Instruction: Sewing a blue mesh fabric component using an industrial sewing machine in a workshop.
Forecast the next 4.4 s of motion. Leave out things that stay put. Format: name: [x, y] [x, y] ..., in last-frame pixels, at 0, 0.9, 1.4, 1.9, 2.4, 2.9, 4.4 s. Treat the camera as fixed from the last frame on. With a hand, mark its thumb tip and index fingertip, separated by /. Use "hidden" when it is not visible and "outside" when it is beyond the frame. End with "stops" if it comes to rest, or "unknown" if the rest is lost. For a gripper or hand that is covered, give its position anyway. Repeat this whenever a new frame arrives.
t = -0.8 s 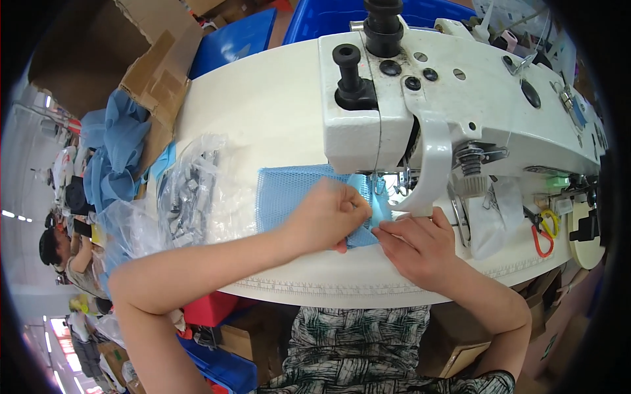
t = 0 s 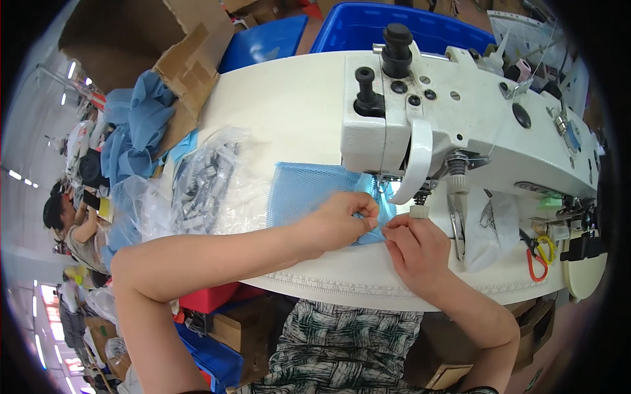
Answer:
blue mesh fabric pouch: [325, 200] [324, 199] [326, 201] [325, 202] [326, 196] [334, 204] [336, 189]
left hand: [377, 226]/[377, 225] [384, 216]/[376, 226] [381, 224]/[373, 228] [379, 224]/[368, 231] [365, 217]/[370, 208] [368, 222]/[377, 214] [361, 217]/[372, 205]
right hand: [391, 239]/[392, 233] [387, 238]/[388, 235] [391, 238]/[392, 230] [393, 238]/[389, 221] [392, 248]/[388, 242] [398, 243]/[392, 216] [398, 239]/[391, 219]

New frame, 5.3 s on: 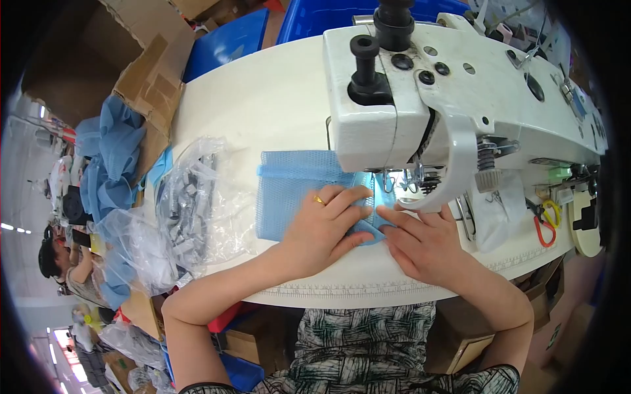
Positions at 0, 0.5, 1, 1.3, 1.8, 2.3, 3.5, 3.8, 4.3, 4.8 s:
blue mesh fabric pouch: [323, 195] [326, 197] [323, 183] [324, 182] [320, 175] [320, 168] [319, 161] [321, 159] [320, 158] [304, 190]
left hand: [367, 244]/[371, 211] [374, 238]/[376, 207] [373, 223]/[372, 195] [370, 229]/[370, 213] [371, 216]/[371, 200] [368, 211]/[365, 194] [370, 204]/[364, 189] [369, 202]/[365, 183] [371, 197]/[364, 178] [348, 234]/[347, 216]
right hand: [393, 241]/[392, 233] [398, 239]/[396, 230] [403, 230]/[395, 211] [401, 232]/[391, 212] [402, 226]/[389, 203] [403, 225]/[388, 196] [404, 220]/[390, 188] [404, 220]/[394, 192] [405, 218]/[401, 199] [407, 218]/[392, 204]

